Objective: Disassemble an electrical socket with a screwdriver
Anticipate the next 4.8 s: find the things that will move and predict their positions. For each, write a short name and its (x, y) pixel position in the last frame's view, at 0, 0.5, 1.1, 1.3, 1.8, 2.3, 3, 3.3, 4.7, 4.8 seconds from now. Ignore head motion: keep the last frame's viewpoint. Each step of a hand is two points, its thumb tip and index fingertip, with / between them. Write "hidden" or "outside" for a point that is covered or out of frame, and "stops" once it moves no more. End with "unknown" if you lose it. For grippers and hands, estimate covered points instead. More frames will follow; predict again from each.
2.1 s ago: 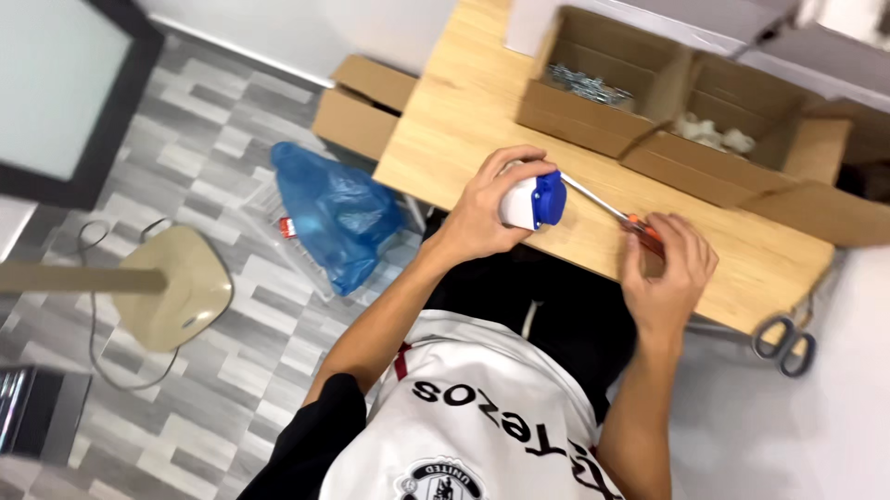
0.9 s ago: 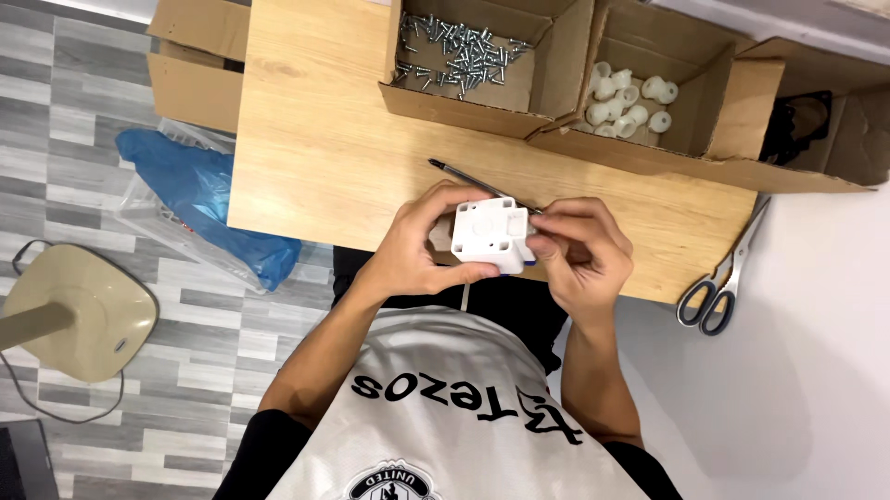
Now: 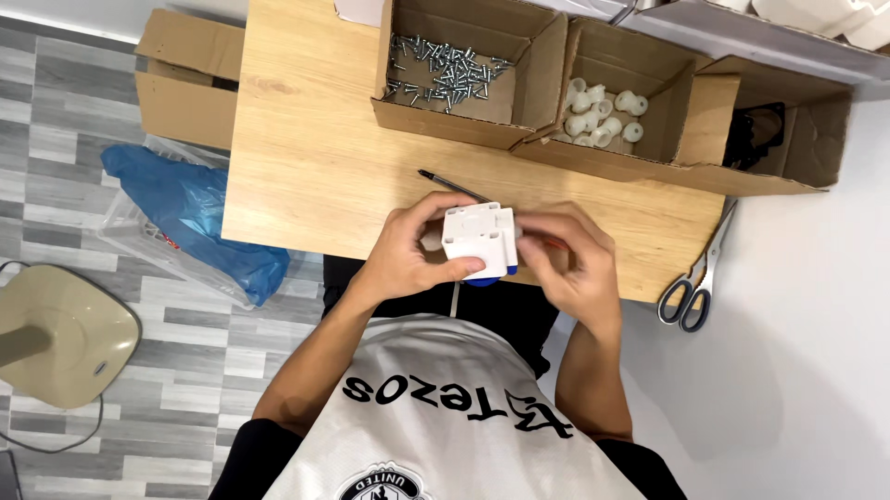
white and blue electrical socket: (480, 242) (482, 241) (462, 233) (471, 227) (456, 203) (456, 200) (452, 205) (449, 206) stops
orange-handled screwdriver: (528, 226) (528, 226) (528, 226) (528, 226) (543, 218) (565, 284) (559, 281) (564, 278) (555, 290) (556, 290)
small silver screw: hidden hidden hidden hidden hidden (468, 221) (446, 232) (441, 235) (423, 250) (425, 250)
left hand: (480, 269)/(474, 203) (484, 270)/(476, 203) (462, 257)/(463, 174) (474, 253)/(472, 202) (453, 224)/(446, 187) (465, 233)/(461, 190) (461, 230)/(456, 194) (457, 233)/(454, 198) (456, 238)/(454, 206) (457, 239)/(453, 207)
right hand: (515, 235)/(515, 213) (518, 239)/(519, 222) (645, 137)/(677, 105) (569, 223)/(578, 208) (557, 237)/(569, 223) (580, 299)/(594, 284) (578, 303)/(582, 276) (596, 298)/(596, 277) (595, 316)/(597, 293) (596, 314)/(597, 293)

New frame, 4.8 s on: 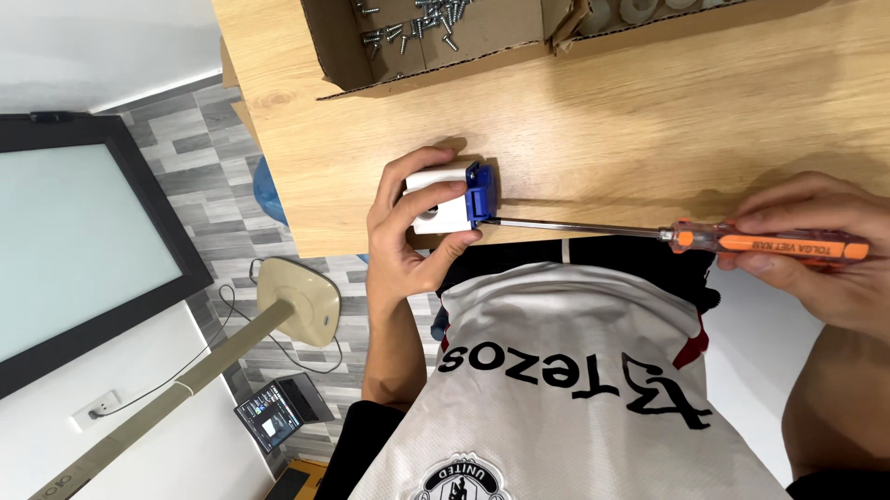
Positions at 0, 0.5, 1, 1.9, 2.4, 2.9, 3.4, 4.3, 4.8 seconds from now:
right hand: (747, 258)/(747, 225) (779, 232)/(730, 205) (733, 270)/(732, 233) (749, 254)/(726, 193) (746, 261)/(760, 264) (750, 264)/(746, 220) (772, 233)/(734, 205) (745, 281)/(762, 224) (741, 255)/(766, 235)

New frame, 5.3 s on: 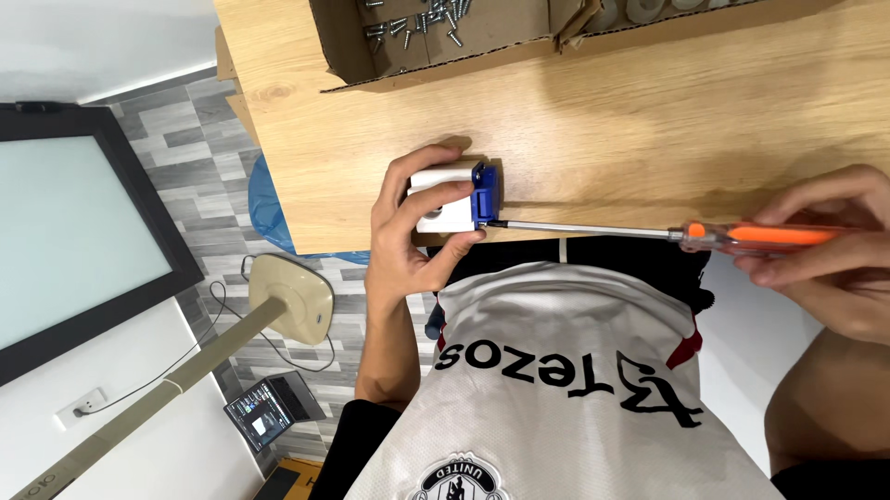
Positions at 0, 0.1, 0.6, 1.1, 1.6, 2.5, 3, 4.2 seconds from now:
orange-handled screwdriver: (676, 236) (674, 232) (669, 230) (675, 233) (670, 242) (712, 258) (729, 247) (673, 220)
small silver screw: (483, 224) (482, 224) (482, 224) (484, 222) (484, 223) (498, 253) hidden hidden
small silver screw: (477, 174) (478, 173) (479, 173) (475, 174) (473, 174) (471, 185) (471, 185) (498, 192)
left hand: (479, 229)/(469, 186) (479, 229)/(469, 186) (478, 229)/(468, 185) (479, 228)/(469, 186) (480, 227)/(468, 186) (502, 256)/(504, 238) (363, 45)/(319, 21) (504, 225)/(495, 178)
right hand: (745, 263)/(763, 276) (751, 279)/(764, 223) (764, 232)/(750, 176) (760, 240)/(748, 212) (776, 235)/(733, 225) (817, 270)/(788, 241) (833, 264)/(811, 240) (755, 227)/(746, 210)

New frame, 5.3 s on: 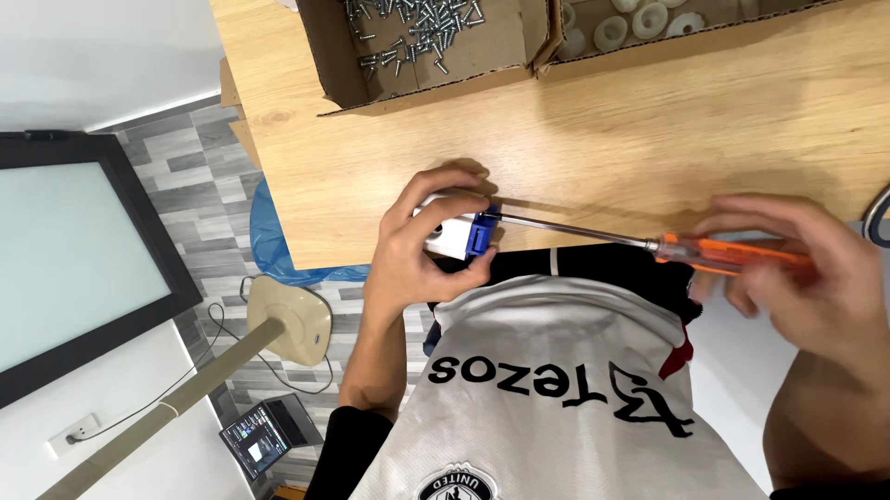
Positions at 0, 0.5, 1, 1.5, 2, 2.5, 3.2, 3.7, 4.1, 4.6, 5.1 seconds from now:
right hand: (739, 262)/(726, 199) (697, 270)/(714, 252) (721, 261)/(715, 232) (725, 302)/(770, 197) (704, 278)/(723, 265) (718, 265)/(705, 236) (728, 260)/(712, 237) (754, 250)/(731, 190) (718, 282)/(732, 285) (722, 264)/(724, 225) (755, 235)/(697, 228)

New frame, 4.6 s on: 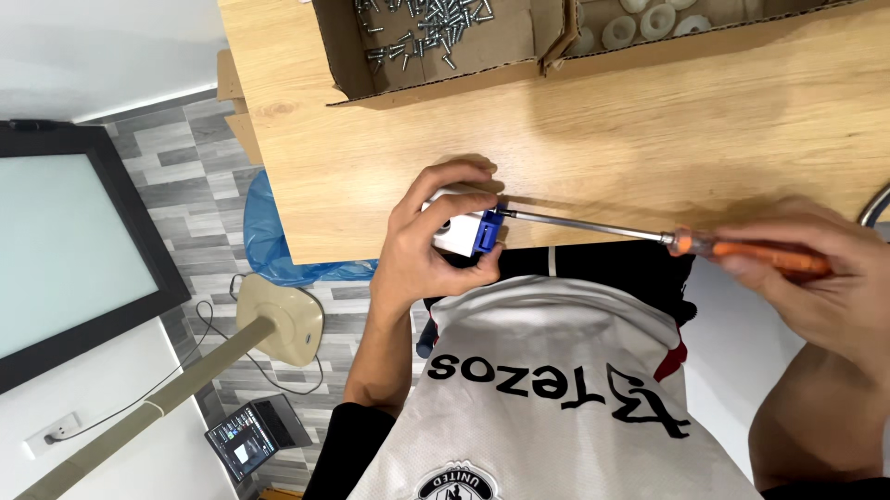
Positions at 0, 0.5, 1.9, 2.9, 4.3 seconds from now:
orange-handled screwdriver: (666, 239) (663, 242) (700, 254) (697, 241) (670, 233)
left hand: (501, 237)/(497, 202) (502, 237)/(496, 203) (519, 240)/(510, 214) (498, 251)/(479, 197) (500, 248)/(475, 229)
right hand: (723, 265)/(726, 227) (757, 236)/(699, 229) (790, 261)/(763, 236) (783, 249)/(751, 232) (759, 236)/(718, 228)

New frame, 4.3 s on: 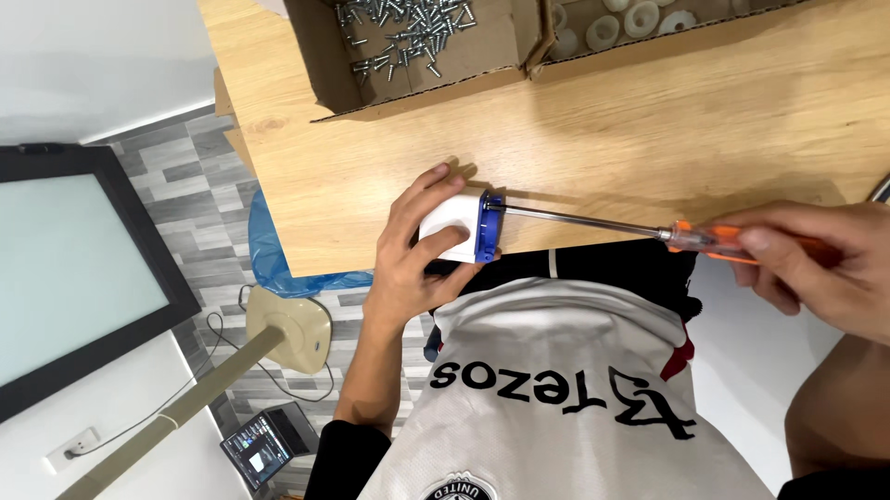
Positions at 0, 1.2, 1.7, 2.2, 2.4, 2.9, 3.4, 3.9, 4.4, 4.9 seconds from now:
white and blue electrical socket: (462, 226) (454, 240) (453, 240) stops
orange-handled screwdriver: (663, 233) (659, 249) (652, 248) (671, 243) (665, 247) (662, 240) (670, 251) (673, 236) (668, 234) (689, 235)
left hand: (490, 256)/(464, 238) (490, 244)/(450, 241) (488, 244)/(448, 242) stops
right hand: (753, 234)/(713, 226) (743, 256)/(707, 257) (753, 263)/(704, 220) (714, 299)/(760, 219) (770, 241)/(723, 240) (751, 296)/(768, 197) (728, 286)/(751, 293) (730, 267)/(781, 245) (728, 267)/(761, 235) (793, 234)/(778, 230)

